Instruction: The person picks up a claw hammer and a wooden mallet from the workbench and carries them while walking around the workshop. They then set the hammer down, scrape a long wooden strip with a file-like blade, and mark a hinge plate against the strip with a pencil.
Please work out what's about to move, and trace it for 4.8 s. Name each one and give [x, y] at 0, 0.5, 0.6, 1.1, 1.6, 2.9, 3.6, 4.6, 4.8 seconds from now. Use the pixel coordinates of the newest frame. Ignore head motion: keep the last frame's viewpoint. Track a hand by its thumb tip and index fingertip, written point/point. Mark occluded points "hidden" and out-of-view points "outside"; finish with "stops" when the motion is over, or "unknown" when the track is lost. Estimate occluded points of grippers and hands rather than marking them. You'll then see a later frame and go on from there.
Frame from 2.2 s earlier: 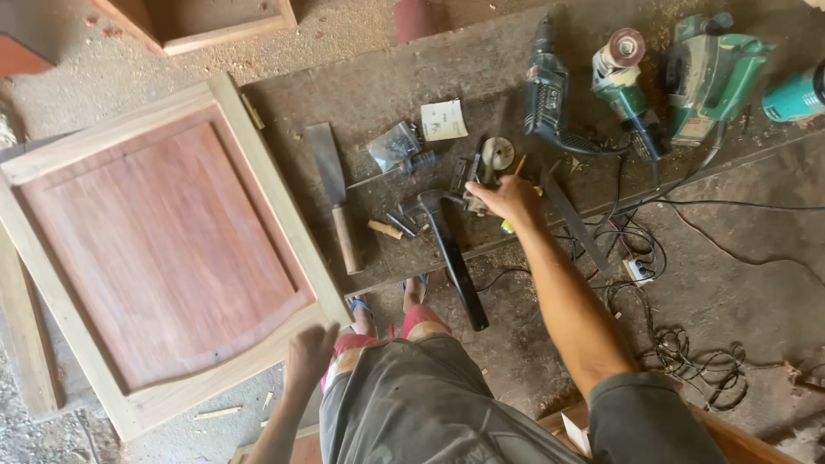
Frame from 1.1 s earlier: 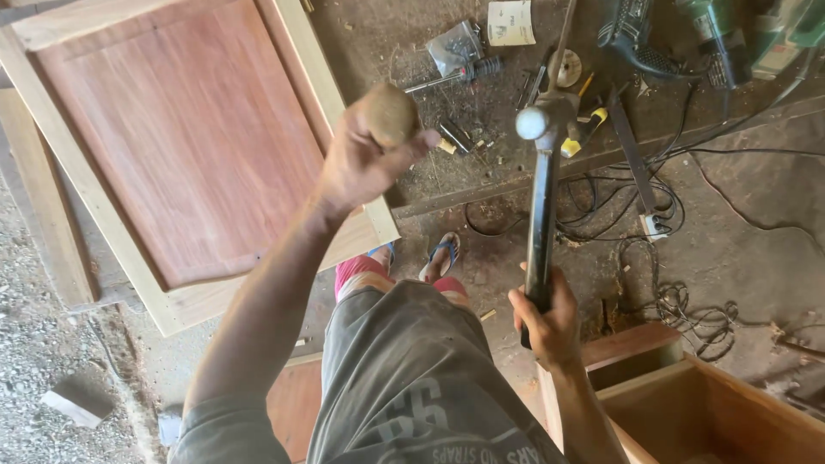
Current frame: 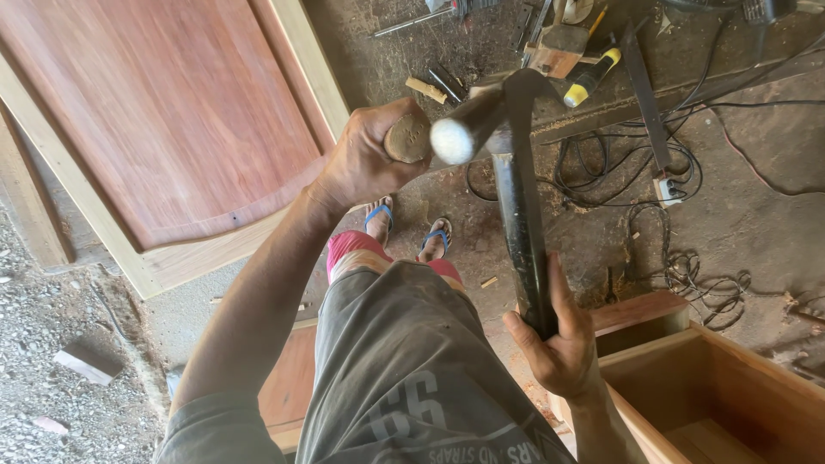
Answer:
black claw hammer: [516, 193] [474, 175] [449, 168] [419, 177] [414, 170] [490, 169] [492, 168] [420, 145] [426, 138]
wide chisel with wooden handle: [406, 138] [384, 148] [380, 150] [361, 165] [349, 161] [393, 92] [396, 90] [351, 116] hidden
left hand: [433, 164]/[425, 140] [416, 160]/[419, 131] [412, 157]/[412, 140] [397, 174]/[397, 140] [367, 170]/[377, 139] [427, 131]/[407, 122] [426, 133]/[418, 113] [388, 133]/[391, 109] [374, 149]/[386, 132]
right hand: [513, 315]/[554, 257] [507, 308]/[542, 257] [503, 294]/[524, 239] [496, 296]/[503, 244] [501, 296]/[508, 248] [518, 296]/[542, 242] [520, 298]/[546, 242] [502, 289]/[521, 235] [509, 291]/[546, 253]

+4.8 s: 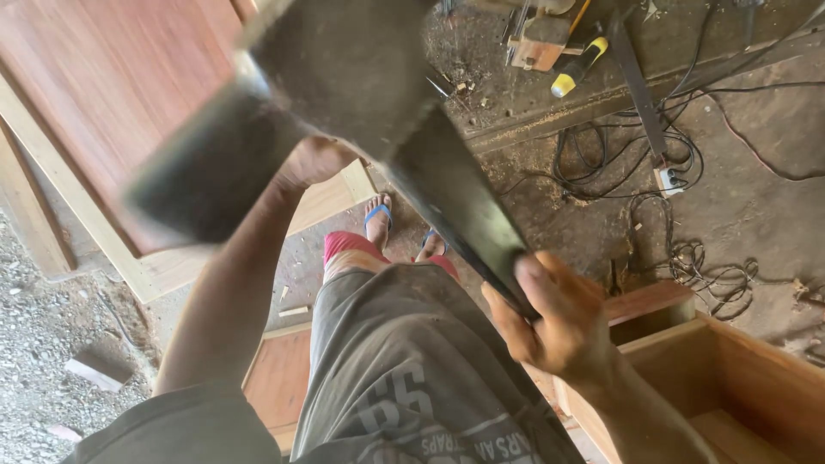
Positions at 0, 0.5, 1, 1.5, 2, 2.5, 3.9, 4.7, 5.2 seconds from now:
black claw hammer: [400, 142] [391, 155] [403, 170] [426, 166] [451, 158] [454, 155] [426, 193] [458, 171] [457, 175]
wide chisel with wooden handle: hidden hidden hidden [346, 62] [356, 86] [375, 130] hidden [370, 105] [372, 101]
left hand: [362, 160]/[373, 143] [362, 160]/[368, 133] [363, 155]/[366, 134] [375, 94]/[365, 90] [392, 128]/[387, 106] [389, 133]/[391, 122] [388, 180]/[384, 144] [399, 138]/[390, 123] [402, 133]/[396, 114]
right hand: [486, 285]/[512, 242] [480, 283]/[491, 237] [477, 282]/[484, 231] [488, 298]/[500, 235] [500, 296]/[516, 234] [505, 299]/[526, 238] [495, 293]/[501, 251] [500, 296]/[519, 240] [499, 302]/[517, 244]

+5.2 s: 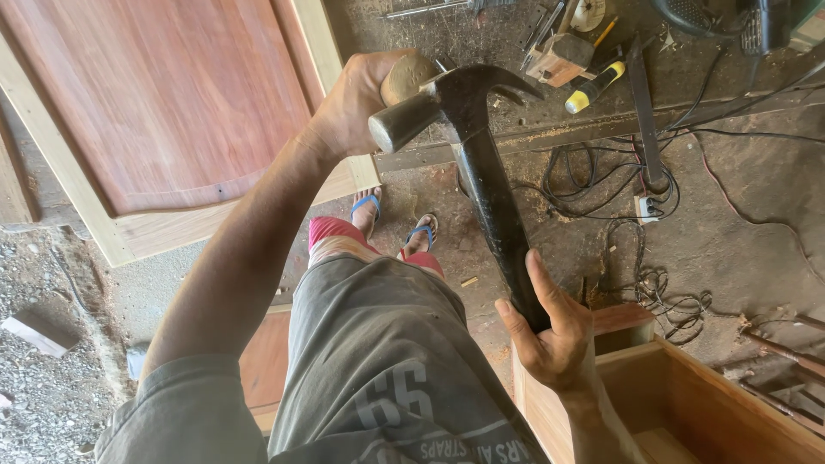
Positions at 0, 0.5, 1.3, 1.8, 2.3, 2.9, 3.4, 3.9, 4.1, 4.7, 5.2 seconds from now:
black claw hammer: [482, 170] [485, 162] [483, 162] [480, 160] [480, 149] [472, 136] [432, 146] [459, 145] [468, 145] stops
wide chisel with wooden handle: [407, 77] [409, 75] [407, 82] [405, 78] [406, 91] [407, 104] [378, 117] [396, 107] [402, 111] stops
left hand: [432, 117]/[429, 96] [437, 113]/[428, 93] [437, 125]/[429, 97] [435, 122]/[426, 97] [423, 122]/[427, 87] [427, 127]/[426, 90] [412, 149]/[414, 112] [421, 127]/[419, 92] [422, 125]/[417, 92] [422, 123]/[419, 98] [426, 139]/[422, 91]
right hand: [503, 303]/[534, 249] [507, 302]/[539, 248] [507, 304]/[539, 249] [508, 306]/[538, 249] [511, 301]/[544, 245] [512, 290]/[541, 236] [492, 282]/[509, 228] [502, 292]/[525, 237] [504, 294]/[529, 237] stops

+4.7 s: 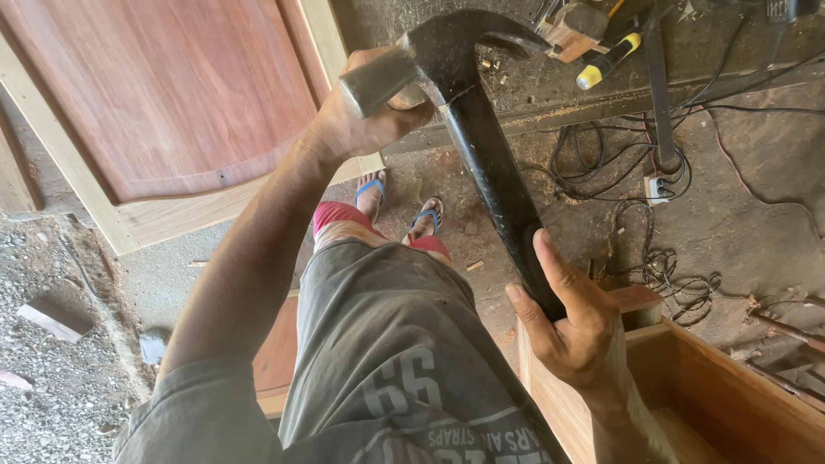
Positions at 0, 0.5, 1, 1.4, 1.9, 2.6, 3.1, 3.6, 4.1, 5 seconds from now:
black claw hammer: [477, 135] [476, 133] [452, 141] [452, 140] [438, 157] [440, 158] [460, 190] [429, 171] [486, 172] [499, 170]
wide chisel with wooden handle: [407, 97] [407, 103] [386, 115] [387, 113] [374, 129] hidden hidden hidden [428, 166] [417, 93]
left hand: [428, 111]/[424, 85] [431, 128]/[427, 77] [420, 144]/[424, 111] [425, 140]/[427, 104] [399, 154]/[408, 114] [396, 164]/[401, 119] [384, 160]/[394, 134] [404, 158]/[410, 129] [423, 160]/[438, 120] [447, 141]/[446, 100]
right hand: [513, 291]/[540, 234] [514, 291]/[542, 234] [508, 289]/[532, 237] [507, 290]/[534, 235] [502, 289]/[525, 240] [510, 303]/[533, 267] [511, 305]/[541, 269] [492, 284]/[507, 247] [500, 305]/[530, 254] [506, 306]/[541, 256]

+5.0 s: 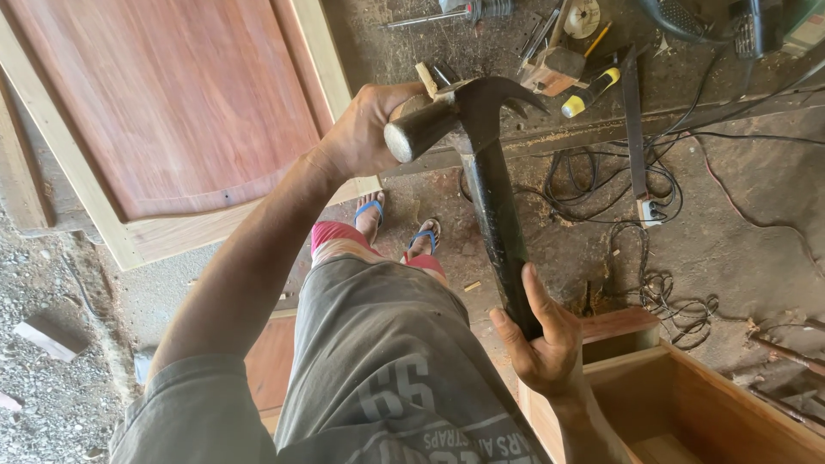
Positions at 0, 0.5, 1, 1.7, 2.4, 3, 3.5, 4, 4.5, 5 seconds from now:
black claw hammer: [487, 180] [481, 180] [462, 158] [437, 143] [457, 160] [442, 168] [465, 161] [453, 167] [445, 176] [450, 189]
wide chisel with wooden handle: [407, 110] [399, 104] [395, 123] [368, 120] [374, 125] [381, 130] [374, 136] [369, 141] [373, 141] [376, 141]
left hand: [437, 154]/[435, 115] [423, 143]/[411, 127] [411, 138]/[422, 112] [380, 165]/[396, 132] [398, 115]/[392, 83] [410, 151]/[414, 128] [399, 122]/[403, 108] [389, 161]/[398, 140] [409, 127]/[407, 112] [403, 165]/[410, 140]
right hand: [498, 314]/[529, 263] [501, 313]/[532, 264] [504, 297]/[533, 247] [493, 285]/[516, 233] [498, 307]/[523, 247] [488, 299]/[507, 245] [504, 308]/[536, 252] [501, 301]/[523, 248] [497, 303]/[515, 251] [492, 308]/[521, 266]

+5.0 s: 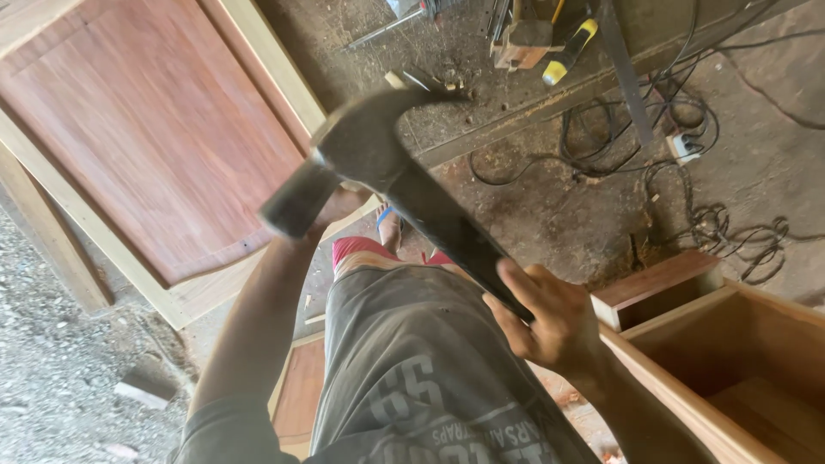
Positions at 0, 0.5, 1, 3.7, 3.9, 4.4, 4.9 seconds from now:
black claw hammer: [415, 193] [410, 187] [426, 208] hidden hidden [419, 94] [419, 94]
wide chisel with wooden handle: [345, 163] [345, 163] hidden hidden [373, 116] stops
wooden panel cabinet door: [152, 135] [152, 135] [152, 135] [276, 259] [269, 375] [356, 418] [367, 309]
left hand: [376, 179]/[376, 152] [373, 169]/[373, 140] [384, 191]/[380, 161] [261, 80]/[189, 110] [223, 265]/[154, 319] [312, 393]/[300, 406] [332, 281]/[334, 301]
right hand: [490, 300]/[502, 254] [480, 314]/[491, 255] [497, 325]/[519, 288] unknown

